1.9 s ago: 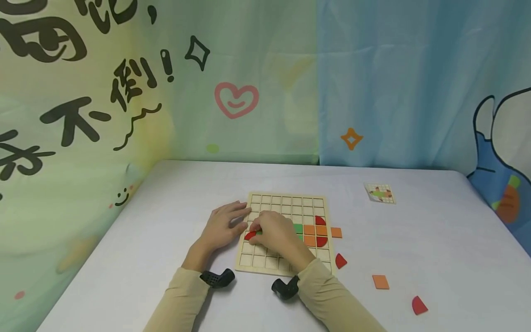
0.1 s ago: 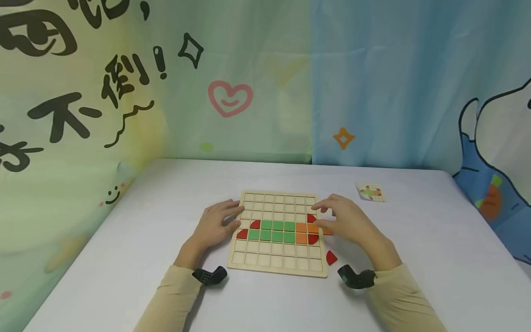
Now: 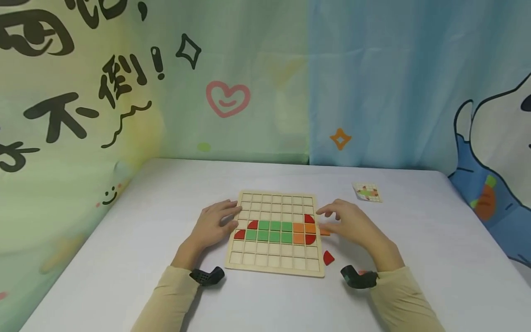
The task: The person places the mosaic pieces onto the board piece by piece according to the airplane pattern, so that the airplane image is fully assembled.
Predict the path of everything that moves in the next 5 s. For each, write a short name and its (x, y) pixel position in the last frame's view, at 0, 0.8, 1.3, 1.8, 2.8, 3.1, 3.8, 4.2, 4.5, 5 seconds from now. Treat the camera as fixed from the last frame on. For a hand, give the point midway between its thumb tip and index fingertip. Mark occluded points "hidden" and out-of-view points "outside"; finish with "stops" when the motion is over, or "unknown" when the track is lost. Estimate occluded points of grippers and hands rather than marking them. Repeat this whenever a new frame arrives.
orange square tile: (324, 232) (325, 231) (324, 230) (325, 228) (323, 216) (318, 212) (299, 207) (289, 206) (281, 210) (277, 216)
right hand: (323, 219) (329, 230) (329, 229) (329, 228) (328, 216) (323, 212) (304, 205) (294, 206) (287, 210) (284, 213)

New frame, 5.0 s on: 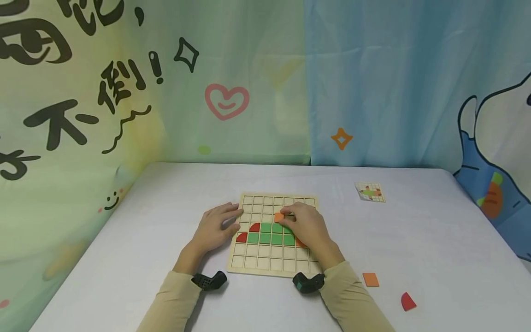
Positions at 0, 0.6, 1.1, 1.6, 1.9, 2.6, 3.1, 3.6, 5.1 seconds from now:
red quarter-circle tile: (331, 260) (331, 260) (331, 260) (331, 260) (331, 260) (331, 260) (331, 261) (329, 248) (328, 230)
right hand: (285, 215) (285, 215) (284, 215) (285, 216) (286, 216) (303, 208) (327, 235) (330, 232) (335, 229)

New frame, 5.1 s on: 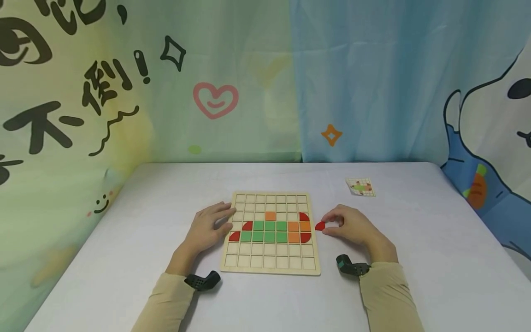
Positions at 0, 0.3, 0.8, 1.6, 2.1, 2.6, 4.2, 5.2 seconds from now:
red quarter-circle tile: (320, 226) (321, 222) (308, 208) (278, 205) (273, 206) stops
right hand: (327, 225) (328, 220) (316, 209) (285, 203) (280, 203) (279, 205) (279, 204) (326, 220)

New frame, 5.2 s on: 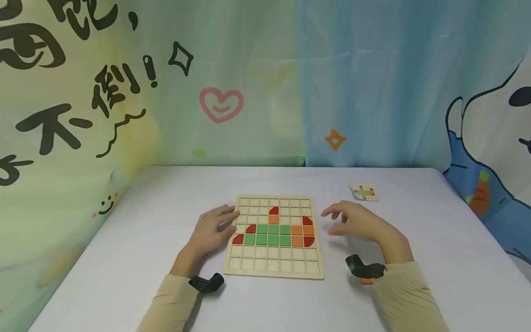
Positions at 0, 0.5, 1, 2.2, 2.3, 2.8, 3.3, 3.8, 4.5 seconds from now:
orange square tile: (366, 280) (366, 277) (358, 267) (327, 231) (327, 231) (327, 227) (328, 222) (319, 220) (300, 225)
right hand: (330, 223) (363, 258) (358, 255) (331, 230) (331, 230) (333, 225) (333, 220) (324, 219) (306, 224)

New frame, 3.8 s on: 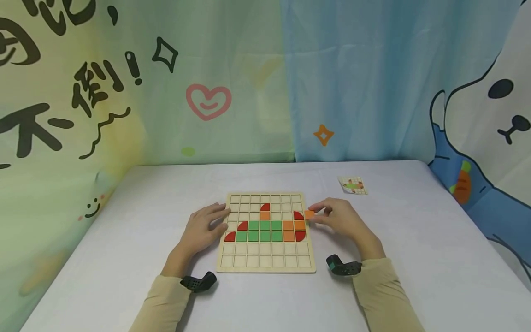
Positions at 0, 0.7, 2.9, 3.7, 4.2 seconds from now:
orange square tile: (309, 215) (291, 221) (266, 247) stops
right hand: (315, 214) (297, 219) (273, 247) stops

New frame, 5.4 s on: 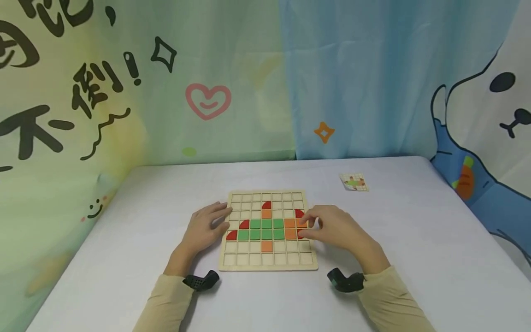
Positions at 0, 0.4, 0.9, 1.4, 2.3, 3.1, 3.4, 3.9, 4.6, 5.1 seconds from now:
red quarter-circle tile: (393, 283) (393, 283) (384, 277) (338, 242) (330, 230) (330, 229) (328, 228) (324, 223) (280, 238) (269, 253)
right hand: (306, 229) (362, 248) (374, 263) (337, 236) (334, 231) (334, 231) (332, 230) (330, 223) (288, 234) (277, 248)

